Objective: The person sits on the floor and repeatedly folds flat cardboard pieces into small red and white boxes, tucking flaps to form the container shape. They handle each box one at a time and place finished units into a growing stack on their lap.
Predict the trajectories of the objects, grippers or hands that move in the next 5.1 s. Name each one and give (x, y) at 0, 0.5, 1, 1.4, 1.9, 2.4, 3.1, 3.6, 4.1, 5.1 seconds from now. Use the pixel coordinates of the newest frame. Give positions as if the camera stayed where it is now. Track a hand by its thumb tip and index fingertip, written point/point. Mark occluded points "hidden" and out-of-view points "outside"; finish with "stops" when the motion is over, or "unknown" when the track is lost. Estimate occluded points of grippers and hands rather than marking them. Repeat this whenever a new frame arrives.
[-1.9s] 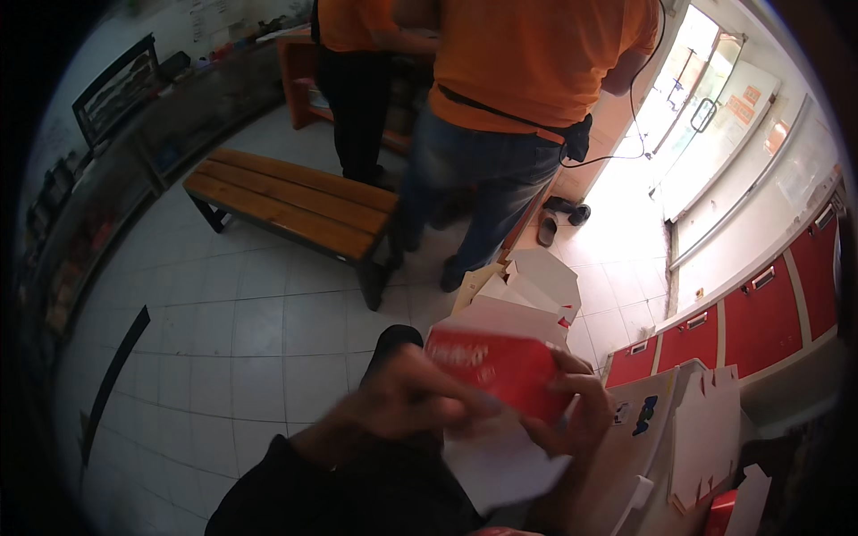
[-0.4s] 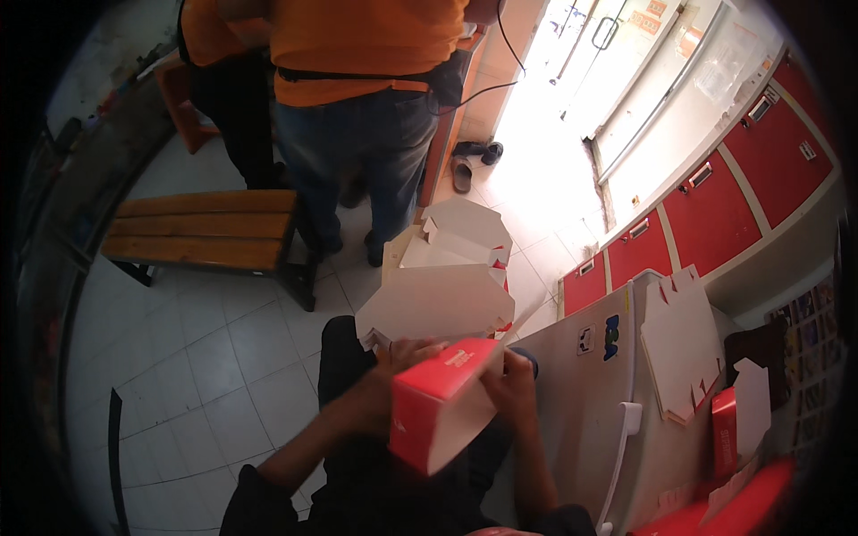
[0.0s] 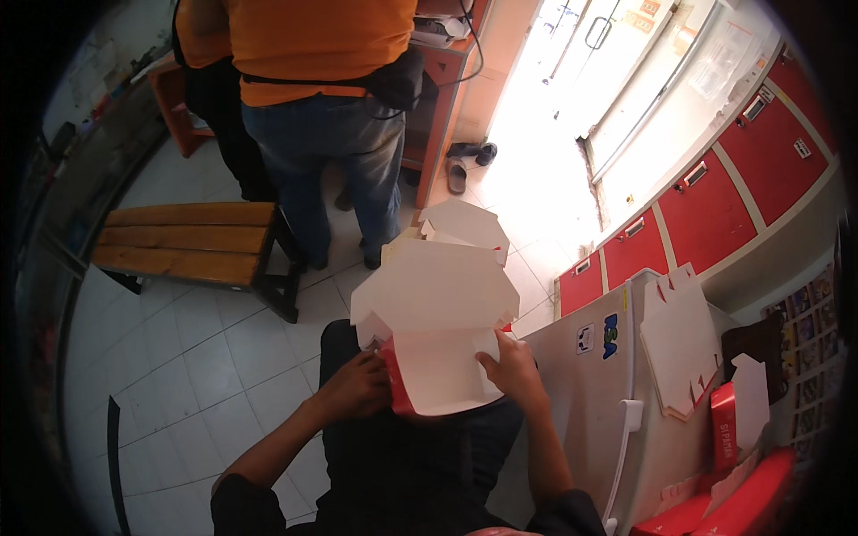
left hand: (388, 403)/(389, 397) (410, 419)/(402, 406) (407, 426)/(402, 416) (406, 424)/(399, 400) (405, 410)/(396, 370) (409, 419)/(393, 371) (406, 422)/(375, 357) (402, 424)/(374, 359) (416, 419)/(400, 359) (387, 351)/(383, 306)
right hand: (482, 356)/(494, 329) (491, 357)/(503, 326) (491, 358)/(503, 330) (411, 426)/(417, 398) (393, 410)/(414, 378) (415, 374)/(423, 367) (474, 331)/(471, 334) (481, 336)/(479, 336) (482, 311)/(479, 296) (543, 213)/(538, 206)

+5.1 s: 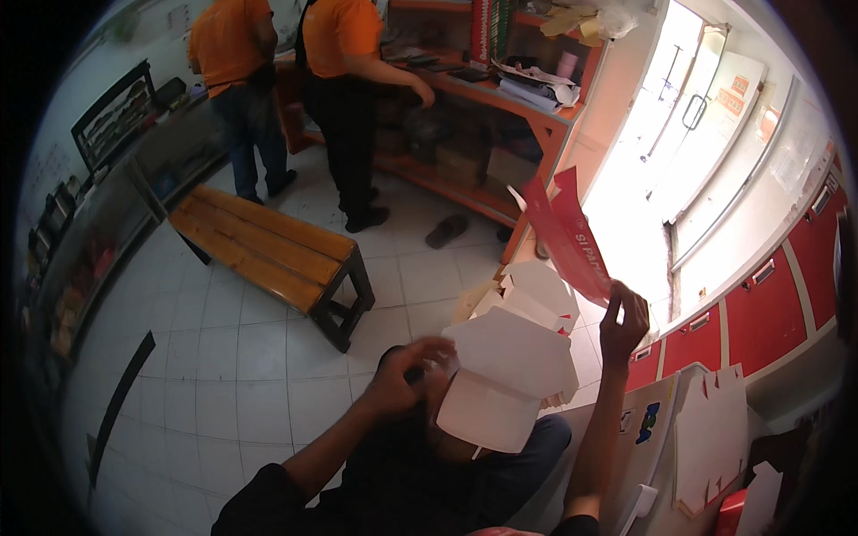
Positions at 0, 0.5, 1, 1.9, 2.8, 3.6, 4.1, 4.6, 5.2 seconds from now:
red and white cardboard box: (570, 241) (436, 302) (384, 313) (312, 328) (352, 424) (356, 429) (365, 426) (367, 429) (372, 378)
left hand: (445, 379)/(451, 340) (370, 340)/(370, 315) (373, 365)/(383, 338) (309, 334)/(321, 309) (325, 406)/(332, 392) (343, 405)/(336, 364) (349, 405)/(343, 365) (351, 406)/(348, 367) (324, 436)/(324, 393)
right hand: (615, 291)/(612, 283) (525, 359)/(541, 323) (373, 396)/(377, 345) (368, 361)/(370, 323) (351, 402)/(353, 375) (368, 409)/(365, 404) (368, 406)/(366, 397) (370, 421)/(364, 403) (425, 375)/(426, 362)

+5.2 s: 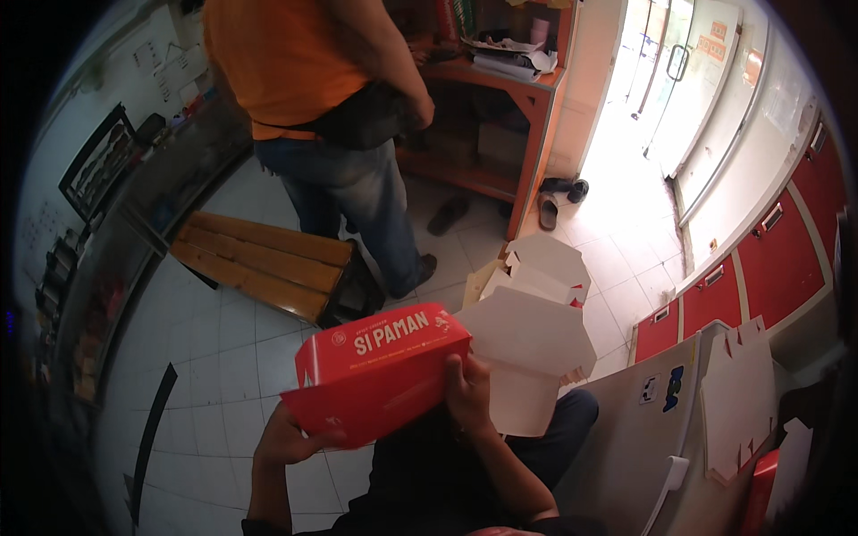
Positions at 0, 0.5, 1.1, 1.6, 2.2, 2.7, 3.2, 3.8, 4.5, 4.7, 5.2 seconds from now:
red and white cardboard box: (379, 373) (375, 401) (385, 424) (397, 431) (335, 353) (344, 362) (409, 373) (423, 363) (412, 342) (469, 437) (518, 359)
left hand: (339, 438)/(333, 394) (378, 439)/(379, 429) (376, 426)/(388, 425) (374, 429)/(378, 431) (305, 371)/(312, 352) (319, 369)/(344, 351) (305, 380)/(348, 384) (355, 403)/(390, 374) (424, 443)/(433, 380) (461, 447)/(481, 395) (449, 418)/(451, 404)
right hand: (433, 363)/(434, 348) (398, 394)/(399, 379) (395, 415)/(385, 389) (372, 415)/(360, 404) (375, 412)/(362, 398) (378, 412)/(367, 382) (402, 400)/(418, 365) (534, 361)/(497, 336) (538, 378)/(540, 358) (505, 403)/(510, 394) (562, 394)/(576, 365)

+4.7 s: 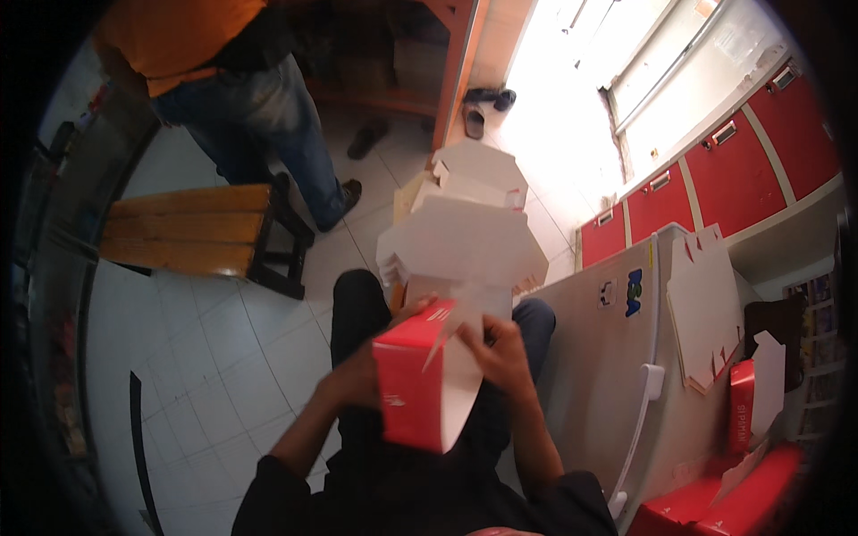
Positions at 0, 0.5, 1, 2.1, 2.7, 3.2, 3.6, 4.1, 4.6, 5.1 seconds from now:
red and white cardboard box: (429, 375) (462, 281) (460, 285) (458, 286) (452, 280) (446, 285) (450, 283) (456, 283) (451, 292) (463, 270)
left hand: (423, 389)/(432, 329) (404, 357)/(403, 342) (409, 361)/(409, 345) (417, 364)/(412, 320) (423, 362)/(411, 308) (438, 381)/(437, 350) (427, 381)/(441, 378) (418, 376)/(436, 376) (396, 375)/(412, 375) (398, 343)/(404, 332)
right hand: (460, 332)/(463, 321) (517, 312)/(527, 280) (519, 305)/(533, 275) (415, 326)/(435, 325) (411, 321)/(423, 317) (518, 271)/(514, 277) (509, 281)/(505, 285) (520, 257)/(520, 249) (496, 247)/(492, 246) (553, 161)/(546, 156)

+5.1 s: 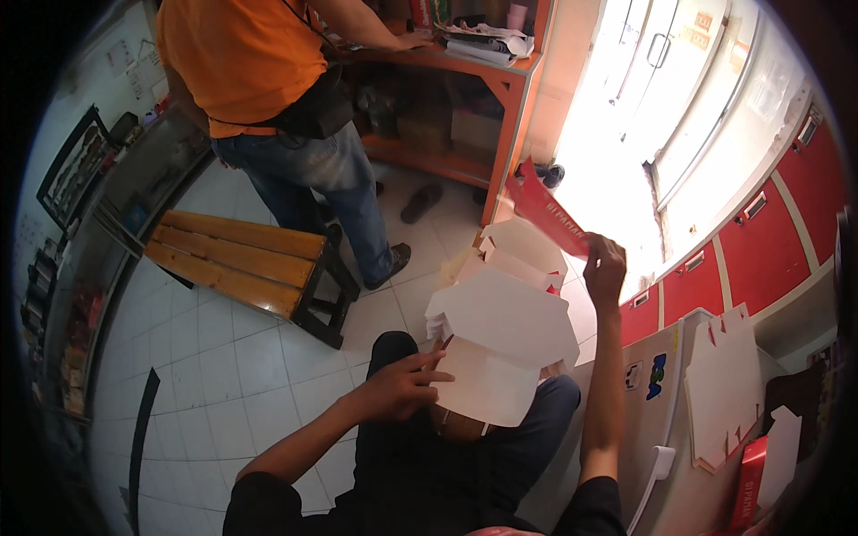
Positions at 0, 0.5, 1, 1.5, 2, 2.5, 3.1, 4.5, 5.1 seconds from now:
red and white cardboard box: (550, 214) (391, 308) (291, 319) (306, 377) (283, 353) (304, 344) (354, 431) (365, 397) (366, 439)
left hand: (427, 405)/(435, 396) (332, 336)/(331, 311) (345, 395)/(314, 348) (284, 365)/(297, 352) (292, 365)/(312, 346) (329, 377)/(342, 367) (330, 417)/(330, 395) (355, 439)/(358, 423) (355, 425)/(370, 427)
right hand: (593, 247)/(586, 241) (466, 371)/(464, 344) (357, 390)/(343, 351) (342, 405)/(337, 366) (352, 403)/(340, 366) (353, 380)/(342, 355) (353, 423)/(346, 398) (354, 403)/(353, 376) (375, 443)/(353, 417)

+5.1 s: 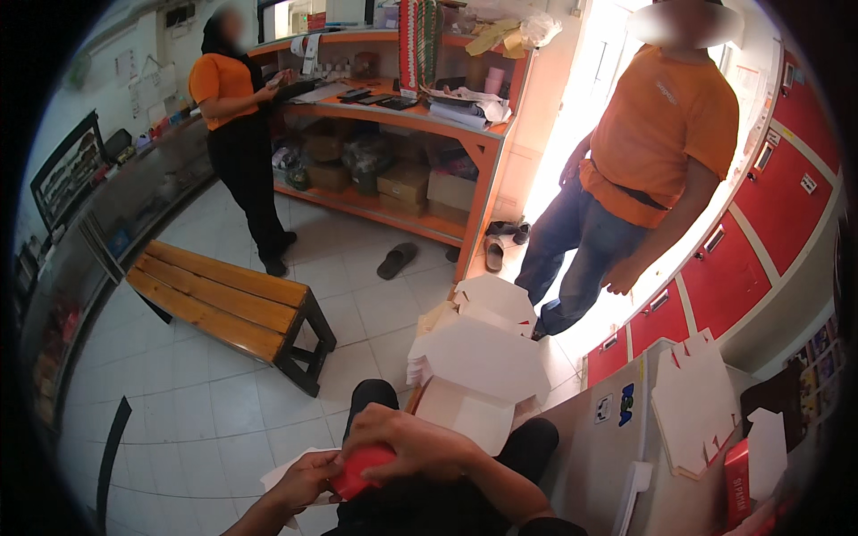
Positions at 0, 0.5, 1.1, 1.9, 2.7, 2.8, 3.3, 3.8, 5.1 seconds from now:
red and white cardboard box: (354, 472) (341, 456) (324, 460) (292, 383) (316, 363) (318, 358) (371, 381) (405, 436) (477, 400)
left hand: (341, 460)/(356, 463) (328, 448)/(339, 454) (338, 453)/(344, 451) (275, 395)/(287, 381) (321, 395)/(341, 373) (316, 385)/(340, 367) (317, 398)/(350, 393) (347, 463)/(368, 425) (413, 438)/(423, 435)
right hand: (366, 472)/(344, 448) (341, 438)/(333, 429) (326, 434)/(320, 425) (347, 433)/(334, 415) (358, 404)/(357, 380) (359, 403)/(358, 380) (378, 397)/(385, 364) (467, 373)/(432, 361) (511, 412)/(517, 404)

